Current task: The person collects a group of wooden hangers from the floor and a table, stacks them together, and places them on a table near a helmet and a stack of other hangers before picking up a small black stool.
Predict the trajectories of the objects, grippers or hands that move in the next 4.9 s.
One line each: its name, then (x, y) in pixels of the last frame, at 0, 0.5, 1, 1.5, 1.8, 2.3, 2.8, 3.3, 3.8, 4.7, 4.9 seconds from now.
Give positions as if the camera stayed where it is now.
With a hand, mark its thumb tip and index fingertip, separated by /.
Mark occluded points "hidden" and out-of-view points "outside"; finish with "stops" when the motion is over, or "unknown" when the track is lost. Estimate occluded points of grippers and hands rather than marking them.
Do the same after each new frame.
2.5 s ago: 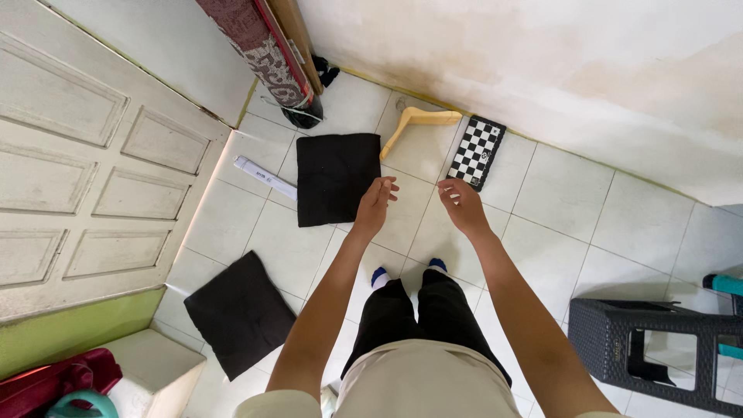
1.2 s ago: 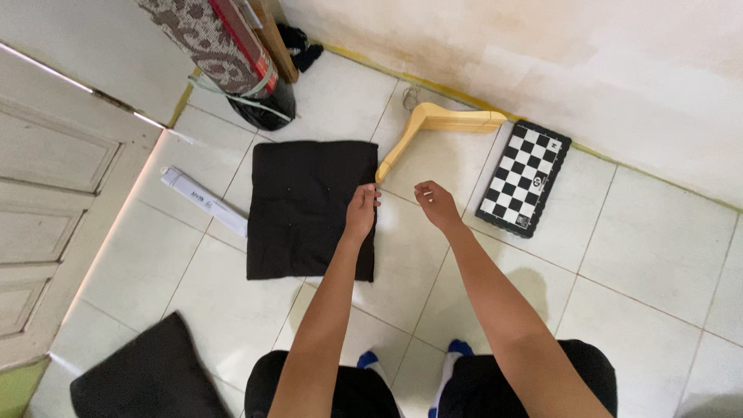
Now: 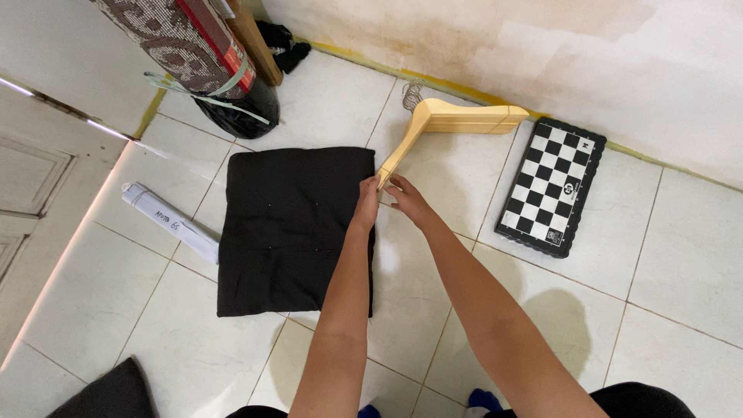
stack of wooden hangers: (430, 114) (430, 133) (434, 143) (431, 146) (424, 149) (422, 151) (422, 151) (420, 137) (372, 92) hidden hidden
left hand: (376, 174)/(376, 176) (399, 194)/(406, 208) (383, 189)/(380, 195) (386, 192)/(396, 202) (397, 197)/(398, 210) (395, 194)/(404, 205) (409, 192)/(414, 198) (422, 204)/(421, 209) (402, 213)/(399, 213) (202, 416)/(234, 369) outside/(199, 402)
right hand: (387, 185)/(392, 173) (413, 193)/(413, 195) (410, 196)/(413, 191) (414, 191)/(412, 190) (419, 189)/(424, 190) (415, 186)/(403, 191) (417, 185)/(419, 195) (420, 189)/(419, 188) (399, 193)/(399, 191) (161, 404)/(228, 317) outside/(219, 323)

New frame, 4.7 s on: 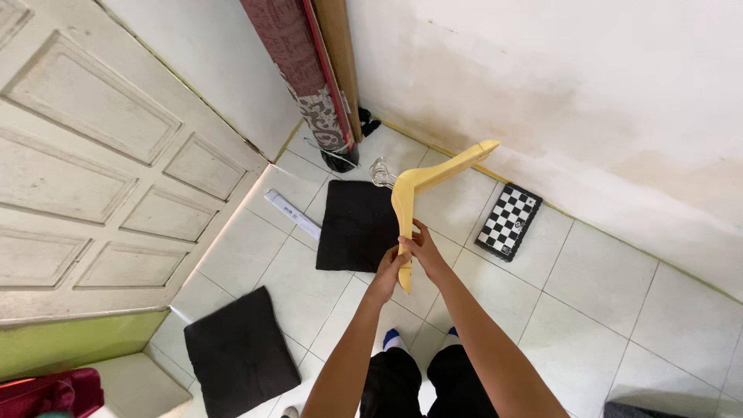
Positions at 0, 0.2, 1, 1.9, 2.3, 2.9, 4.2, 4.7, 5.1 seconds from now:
stack of wooden hangers: (405, 187) (392, 194) (378, 207) (289, 260) (254, 291) (226, 328) outside outside outside
left hand: (407, 252)/(405, 247) (394, 265)/(392, 256) (388, 281)/(381, 266) (286, 289)/(276, 288) (255, 306)/(251, 307) (224, 345)/(222, 337) outside outside outside
right hand: (400, 237)/(411, 219) (388, 236)/(415, 217) (378, 218)/(372, 224) (298, 264)/(298, 276) (264, 299)/(266, 301) (240, 333)/(243, 326) outside outside outside

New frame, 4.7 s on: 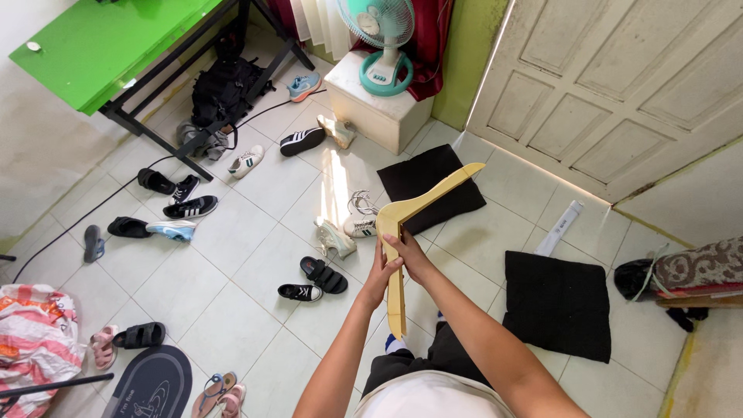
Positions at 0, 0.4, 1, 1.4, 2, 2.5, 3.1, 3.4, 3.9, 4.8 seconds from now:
stack of wooden hangers: (390, 218) (385, 217) (383, 223) (373, 236) (335, 259) (292, 279) (253, 291) (231, 299) (221, 292) (219, 263)
left hand: (400, 260)/(382, 233) (396, 259)/(380, 231) (402, 260)/(381, 234) (395, 268)/(368, 247) (361, 293)/(333, 269) (314, 318)/(297, 288) (277, 322)/(264, 296) (254, 328)/(248, 302) (251, 314)/(239, 299) (262, 277)/(225, 288)
right hand: (387, 234)/(386, 224) (382, 235)/(380, 224) (393, 250)/(393, 229) (386, 260)/(376, 223) (351, 268)/(333, 242) (330, 249)/(326, 216) (264, 321)/(247, 288) (255, 352)/(238, 308) (256, 326)/(249, 294) (224, 274)/(220, 273)

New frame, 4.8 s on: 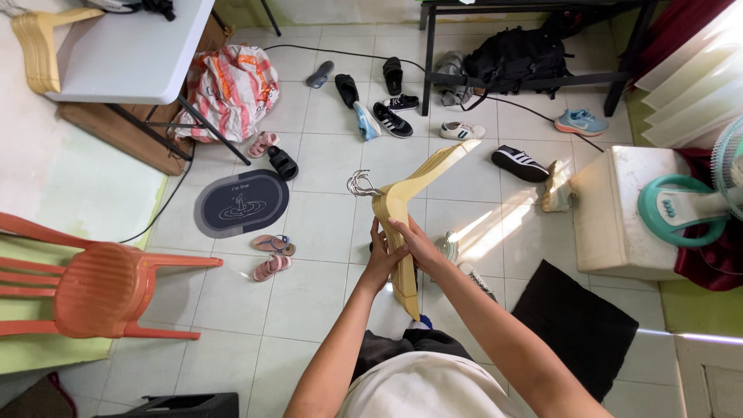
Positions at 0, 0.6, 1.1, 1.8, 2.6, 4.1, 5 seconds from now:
stack of wooden hangers: (394, 203) (383, 203) (362, 200) (323, 207) (283, 202) (256, 138) (245, 118)
left hand: (408, 246)/(375, 217) (365, 225)/(377, 219) (340, 216)/(355, 209) (300, 210)/(320, 213) (276, 221)/(283, 209) (262, 166)/(277, 161) (255, 141)/(265, 138)
right hand: (392, 219)/(386, 210) (383, 231)/(381, 221) (365, 220)/(359, 213) (322, 213)/(322, 208) (287, 212)/(290, 209) (263, 98)/(272, 76) (256, 123)/(245, 96)

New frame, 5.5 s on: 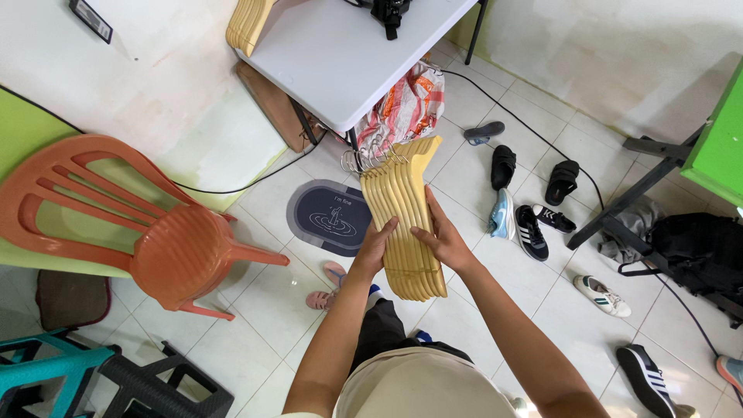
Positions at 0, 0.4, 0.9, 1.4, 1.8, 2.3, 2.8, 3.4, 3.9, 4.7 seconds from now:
stack of wooden hangers: (397, 202) (380, 174) (365, 150) (357, 139) (354, 125) (369, 107) (369, 96) (363, 76) (347, 57) (341, 42)
left hand: (393, 218)/(393, 204) (376, 186)/(379, 174) (363, 160)/(363, 151) (356, 149)/(354, 141) (357, 132)/(352, 130) (346, 108)/(361, 113) (347, 99)/(358, 102) (340, 78)/(352, 86) (323, 61)/(340, 66) (324, 48)/(338, 63)
right hand: (413, 230)/(427, 186) (399, 190)/(408, 155) (380, 170)/(393, 134) (372, 155)/(380, 120) (371, 137)/(377, 106) (386, 116)/(387, 88) (389, 100)/(387, 83) (377, 79)/(379, 64) (360, 61)/(362, 54) (351, 48)/(352, 48)

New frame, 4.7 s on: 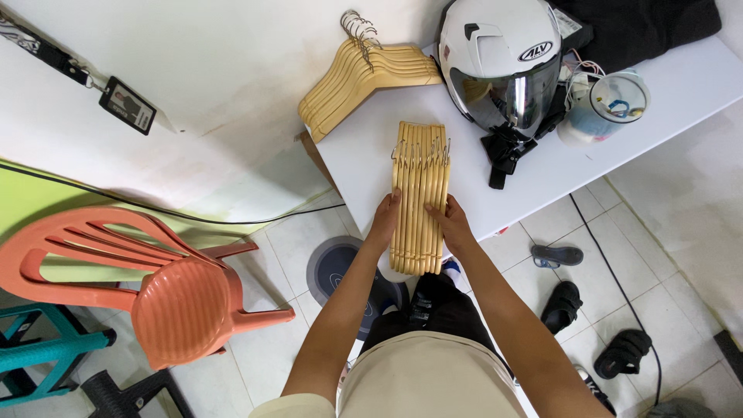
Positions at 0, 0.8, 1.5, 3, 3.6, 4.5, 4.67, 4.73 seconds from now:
stack of wooden hangers: (420, 186) (422, 166) (417, 162) (391, 133) (389, 122) (382, 122) stops
left hand: (397, 190)/(409, 200) (400, 178)/(391, 181) (446, 206)/(391, 187) (386, 192)/(356, 145) (374, 177)/(356, 124) (388, 154)/(353, 127) stops
right hand: (428, 205)/(431, 194) (427, 190)/(426, 181) (429, 184)/(433, 134) (400, 165)/(412, 125) (399, 148)/(410, 116) (403, 145)/(415, 111) stops

